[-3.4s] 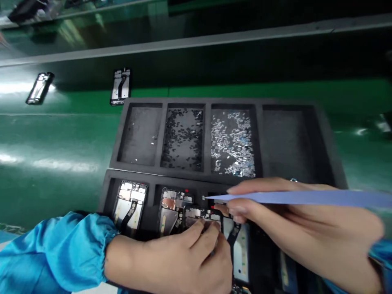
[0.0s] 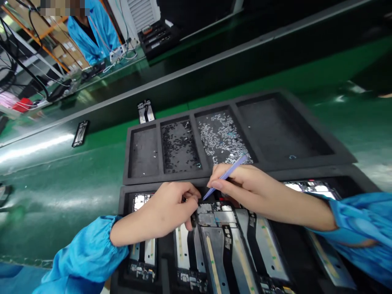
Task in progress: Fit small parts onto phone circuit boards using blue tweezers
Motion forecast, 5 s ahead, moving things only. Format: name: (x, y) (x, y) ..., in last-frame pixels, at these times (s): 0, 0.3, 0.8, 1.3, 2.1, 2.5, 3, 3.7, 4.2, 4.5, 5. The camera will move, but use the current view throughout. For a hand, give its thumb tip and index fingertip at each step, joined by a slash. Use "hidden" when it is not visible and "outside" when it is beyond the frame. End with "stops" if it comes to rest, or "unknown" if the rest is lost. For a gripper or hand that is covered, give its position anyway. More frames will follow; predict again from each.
blue tweezers: (225, 176) (227, 178) (270, 137) (290, 128) (289, 128) (277, 129) (275, 130) (271, 134) (270, 141) (279, 150) (252, 130)
open phone frame with black ribbon cable: (224, 253) (224, 252) (226, 253) (225, 267) (141, 122) (136, 96) (146, 51) stops
open phone frame with black ribbon cable: (146, 112) (146, 112) (146, 112) (146, 112) (146, 112) (146, 112) (146, 112) (146, 112) (172, 91) (195, 158) (209, 211)
left hand: (195, 200)/(201, 204) (202, 211)/(202, 205) (208, 207)/(204, 205) (192, 205)/(186, 198) (148, 136)/(131, 125) (146, 102)/(138, 99) (202, 158)/(191, 136) (181, 115)/(173, 109) (187, 71)/(174, 66) (211, 141)/(184, 98) (212, 176)/(206, 155)
right hand: (209, 183)/(214, 193) (212, 185)/(214, 195) (249, 134)/(239, 155) (280, 118)/(251, 142) (294, 116)/(259, 139) (277, 116)/(250, 137) (270, 120)/(252, 141) (267, 123)/(247, 141) (256, 130)/(258, 149) (264, 132)/(269, 155) (242, 133)/(232, 133)

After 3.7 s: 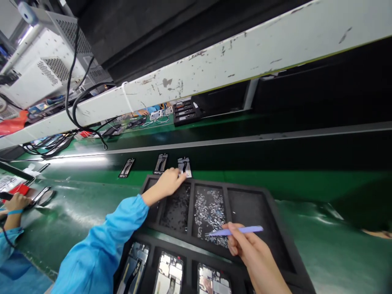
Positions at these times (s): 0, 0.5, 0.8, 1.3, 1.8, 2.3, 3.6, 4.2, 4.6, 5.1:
blue tweezers: (235, 231) (236, 236) (236, 247) (229, 220) (226, 222) (231, 216) (199, 211) (193, 213) (205, 219) (199, 224)
open phone frame with black ribbon cable: (184, 167) (187, 159) (189, 226) (181, 266) (179, 257) (179, 263) (174, 259) (177, 253) (178, 258) (181, 266)
left hand: (186, 183)/(183, 175) (196, 154)/(188, 148) (195, 218)/(184, 181) (193, 246)/(193, 225) (187, 237)/(189, 229) (185, 231)/(188, 234) (179, 244)/(182, 234) (181, 267)/(186, 252) (180, 227)/(185, 227) (182, 230)/(184, 230)
right hand: (228, 223)/(223, 228) (225, 224)/(230, 238) (226, 228)/(234, 248) (221, 219)/(216, 215) (222, 220)/(213, 212) (219, 215)/(213, 211) (190, 210)/(189, 213) (186, 213)/(189, 219) (196, 213)/(201, 203) (192, 218)/(197, 223)

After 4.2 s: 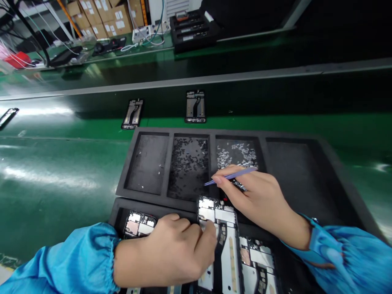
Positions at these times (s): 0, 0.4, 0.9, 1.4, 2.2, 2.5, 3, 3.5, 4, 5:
blue tweezers: (230, 176) (258, 185) (250, 194) (251, 195) (274, 198) (268, 197) (282, 194) (277, 191) (277, 190) (311, 155)
open phone frame with black ribbon cable: (219, 249) (224, 259) (225, 265) (227, 267) (228, 266) (228, 264) (232, 265) (235, 264) (232, 266) (222, 263)
left hand: (204, 246)/(211, 226) (199, 196)/(204, 192) (200, 197)/(204, 197) (199, 199)/(205, 198) (200, 197)/(206, 198) (201, 198)/(206, 198) (199, 200)/(202, 197) (197, 203)/(201, 198) (197, 201)/(202, 197) (194, 192)/(190, 191)
right hand: (217, 176)/(220, 185) (234, 175)/(250, 159) (232, 184)/(248, 194) (235, 185)/(251, 197) (258, 189)/(276, 201) (256, 189)/(273, 201) (267, 184)/(289, 192) (263, 184)/(284, 193) (262, 182)/(284, 189) (298, 143)/(325, 148)

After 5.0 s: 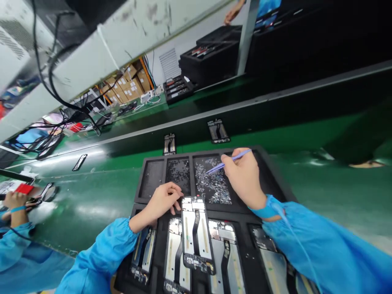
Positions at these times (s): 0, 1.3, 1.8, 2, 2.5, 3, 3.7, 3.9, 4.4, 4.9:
blue tweezers: (228, 162) (238, 157) (241, 157) (220, 182) (219, 207) (243, 180) (219, 175) (220, 175) (214, 181) (194, 191)
open phone frame with black ribbon cable: (196, 232) (161, 146) stops
open phone frame with black ribbon cable: (170, 144) (177, 141) (185, 187) (199, 257) (198, 264) (198, 262) (195, 234) (197, 237) (196, 247) (200, 250)
left hand: (180, 192)/(180, 193) (181, 141)/(174, 139) (191, 192)/(171, 162) (210, 264)/(185, 219) (202, 233)/(200, 217) (207, 221)/(201, 220) (209, 240)/(209, 236) (211, 251)/(215, 248) (215, 265)/(212, 244) (218, 272)/(214, 243)
right hand: (222, 156)/(231, 157) (233, 149)/(243, 153) (234, 147)/(242, 150) (211, 176)/(217, 174) (210, 201)/(219, 204) (227, 177)/(228, 180) (209, 174)/(216, 184) (209, 174)/(216, 185) (199, 181)/(209, 185) (185, 189)/(195, 196)

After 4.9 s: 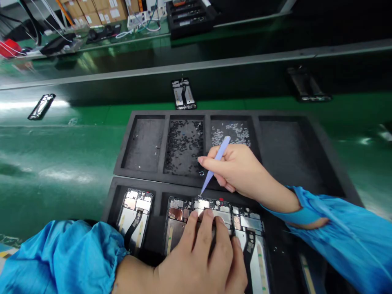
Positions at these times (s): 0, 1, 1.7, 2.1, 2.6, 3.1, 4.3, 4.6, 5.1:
blue tweezers: (215, 165) (215, 162) (257, 180) (261, 173) (234, 151) (232, 155) (235, 186) (235, 175) (264, 144)
open phone frame with black ribbon cable: (214, 247) (214, 246) (219, 239) (223, 242) (217, 232) (214, 228) (220, 239) (222, 238) (226, 240)
left hand: (244, 280)/(239, 239) (243, 277)/(236, 239) (196, 198)/(197, 198) (198, 195)/(199, 196) (192, 229)/(201, 207) (191, 228)/(201, 203) (196, 212)/(199, 204) (193, 214)/(202, 199) (200, 219)/(204, 199)
right hand: (198, 162)/(216, 173) (195, 154)/(219, 170) (231, 175)/(220, 182) (239, 165)/(231, 193) (212, 152)/(208, 160) (210, 158)/(213, 171) (210, 191)/(218, 198) (209, 181)/(217, 193) (234, 144)/(243, 172)

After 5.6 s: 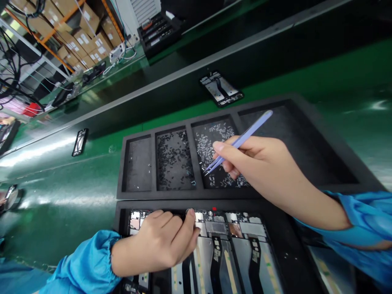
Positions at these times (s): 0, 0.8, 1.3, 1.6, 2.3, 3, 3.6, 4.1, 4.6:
blue tweezers: (239, 143) (224, 158) (207, 169) (210, 167) (191, 156) (179, 201) (192, 187) (206, 174) (213, 168)
open phone frame with black ribbon cable: (214, 256) (185, 236) (157, 107) (164, 104) (184, 95) stops
left hand: (193, 230)/(194, 211) (189, 281)/(150, 227) (160, 109)/(145, 89) unknown
right hand: (212, 146)/(228, 170) (203, 166)/(200, 164) (193, 172)/(189, 171) (195, 170)/(193, 168) (182, 161)/(180, 163) (165, 204)/(178, 215) (177, 189)/(189, 206) (187, 178)/(200, 188) (201, 170)/(211, 183)

